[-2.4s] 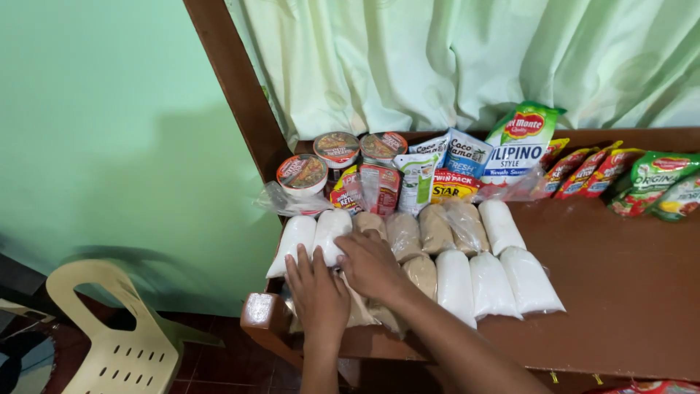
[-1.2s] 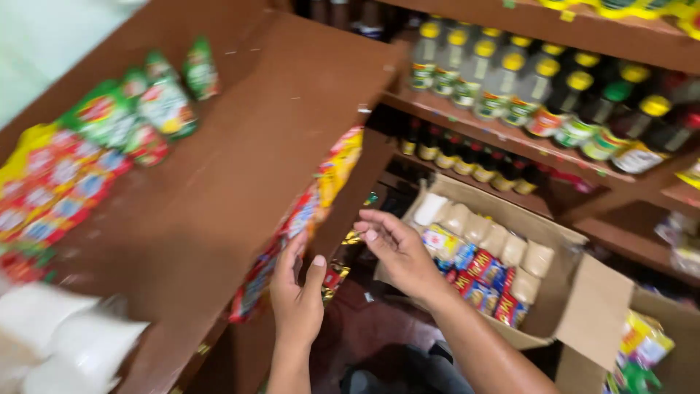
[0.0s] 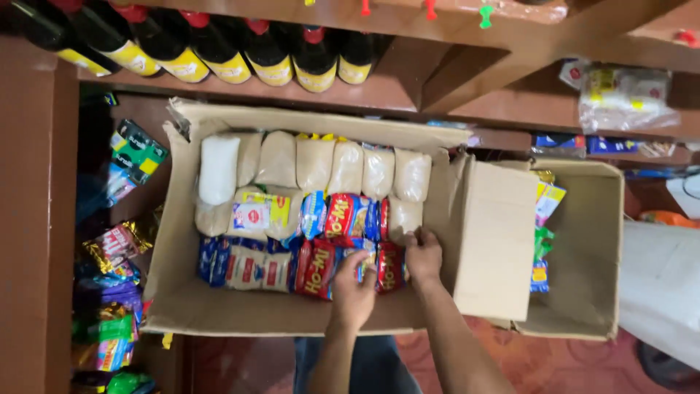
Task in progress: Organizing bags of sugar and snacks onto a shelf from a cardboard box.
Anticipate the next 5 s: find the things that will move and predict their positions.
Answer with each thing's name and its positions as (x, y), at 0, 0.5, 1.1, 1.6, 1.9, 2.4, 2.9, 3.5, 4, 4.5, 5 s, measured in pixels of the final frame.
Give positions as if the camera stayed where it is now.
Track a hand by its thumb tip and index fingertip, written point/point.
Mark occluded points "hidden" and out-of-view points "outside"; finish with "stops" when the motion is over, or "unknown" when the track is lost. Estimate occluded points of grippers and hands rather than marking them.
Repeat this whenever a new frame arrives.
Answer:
bag of brown sugar: (405, 219) (382, 218) (385, 262) (386, 253) (369, 245) (364, 248) (357, 246) (362, 245) (276, 292) hidden hidden
bag of brown sugar: (412, 175) (412, 175) (419, 166) (400, 188) (408, 220) (404, 216) (389, 248) (399, 243) (369, 243) hidden hidden
left hand: (373, 265)/(366, 253) (374, 255)/(366, 238) (384, 279)/(376, 253) (384, 272)/(373, 240) (373, 262)/(358, 233) (369, 259)/(349, 240) (367, 263)/(333, 254) (365, 260)/(351, 243) (288, 320)/(258, 284) unknown
right hand: (410, 232)/(415, 230) (382, 237)/(395, 233) (415, 183)/(431, 182) (397, 205)/(417, 195) (423, 216)/(411, 227) (397, 228)/(413, 225) (383, 245)/(406, 237) (404, 246)/(404, 232) (378, 280)/(378, 235) unknown

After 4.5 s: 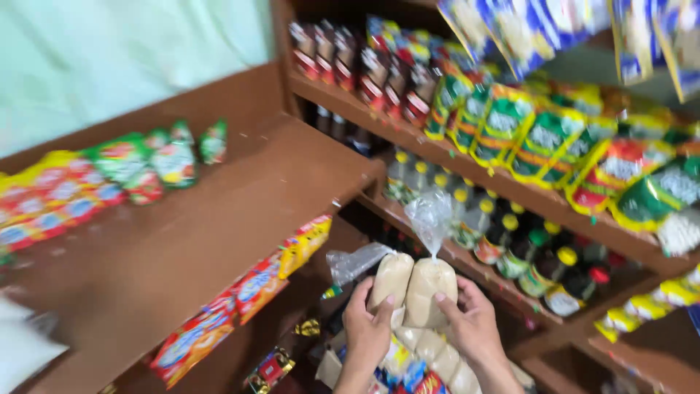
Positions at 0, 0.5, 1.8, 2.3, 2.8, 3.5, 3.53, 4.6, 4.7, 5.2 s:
bag of brown sugar: (390, 282) (241, 333) outside outside outside outside outside outside outside outside
bag of brown sugar: (430, 292) (330, 292) outside outside outside outside outside outside outside outside
left hand: (390, 298)/(375, 279) (271, 331)/(248, 309) outside outside outside outside outside outside outside outside
right hand: (438, 295)/(441, 278) (338, 297)/(339, 268) outside outside outside outside outside outside outside outside

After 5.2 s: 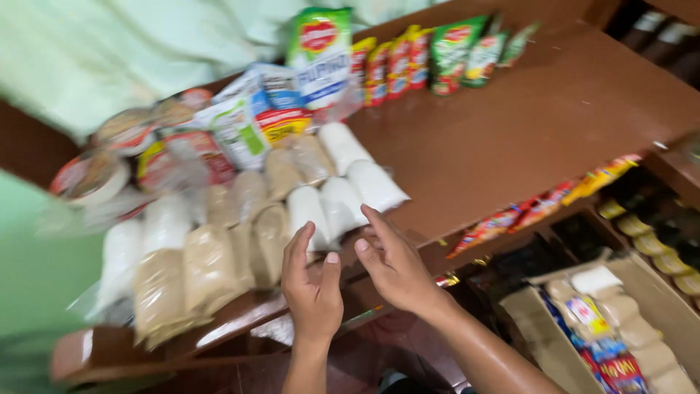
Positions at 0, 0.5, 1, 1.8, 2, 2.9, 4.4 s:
bag of brown sugar: hidden hidden (580, 301) (580, 301) (580, 301) (574, 305) (597, 319)
bag of brown sugar: hidden hidden (590, 322) (590, 322) (590, 322) (589, 327) (607, 343)
left hand: (332, 253)/(312, 225) (550, 263)/(545, 234) (672, 325)/(663, 304) (559, 325)/(555, 317) (556, 311)/(545, 299) (556, 316)/(546, 297) (574, 323)/(577, 310)
right hand: (359, 245)/(367, 208) (588, 267)/(593, 242) (676, 360)/(670, 354) (603, 353)/(600, 355) (568, 331)/(567, 333) (567, 332)/(566, 337) (592, 348)/(603, 353)

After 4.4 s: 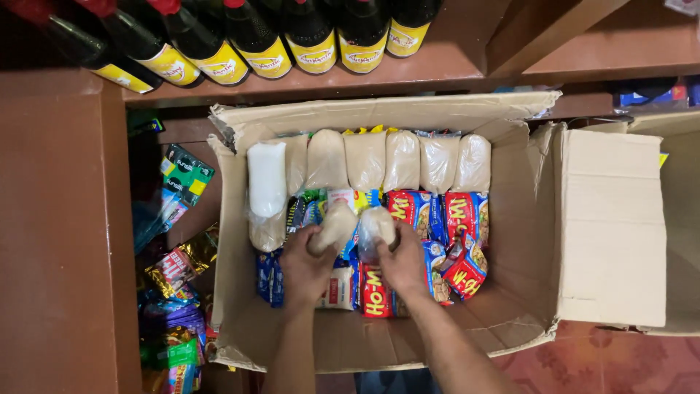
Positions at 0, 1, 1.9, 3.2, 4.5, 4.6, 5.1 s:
bag of brown sugar: (335, 228) (344, 224) (321, 261) hidden hidden hidden hidden
bag of brown sugar: (376, 230) (388, 222) (393, 243) hidden hidden hidden hidden
left hand: (333, 246)/(317, 226) (357, 231)/(330, 226) (342, 270)/(302, 254) unknown
right hand: (378, 240)/(391, 223) (388, 232)/(401, 218) (401, 237)/(405, 221) unknown

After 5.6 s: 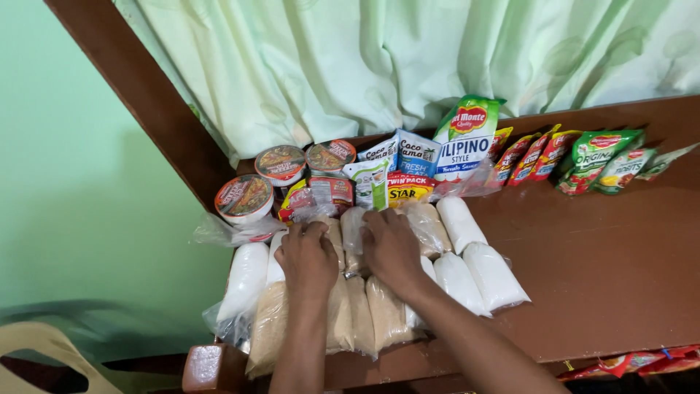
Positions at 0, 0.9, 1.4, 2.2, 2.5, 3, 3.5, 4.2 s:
bag of brown sugar: (326, 238) (319, 260) stops
bag of brown sugar: (359, 234) (364, 260) stops
left hand: (326, 241)/(324, 226) (445, 249)/(437, 231) outside outside outside outside outside outside
right hand: (364, 232)/(366, 217) (506, 281)/(507, 257) outside outside outside outside outside outside

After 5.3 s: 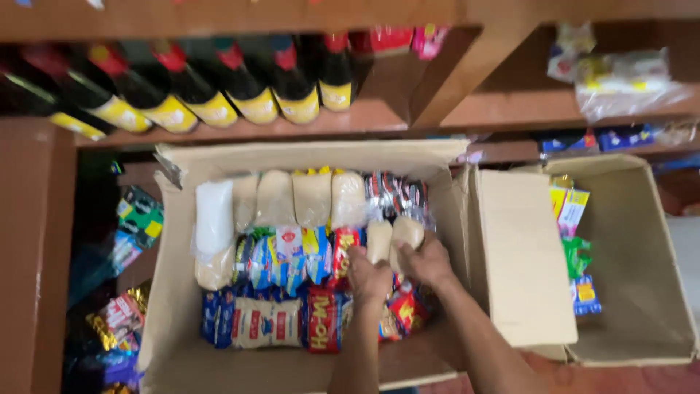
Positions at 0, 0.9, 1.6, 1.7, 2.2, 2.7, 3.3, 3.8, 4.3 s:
bag of brown sugar: (378, 242) (349, 266) hidden hidden hidden hidden hidden hidden hidden
bag of brown sugar: (407, 238) (403, 260) (256, 360) (148, 376) hidden hidden hidden hidden hidden
left hand: (382, 260)/(363, 250) (365, 271)/(340, 251) unknown
right hand: (399, 244)/(414, 237) (401, 264)/(411, 243) outside/(279, 253) unknown

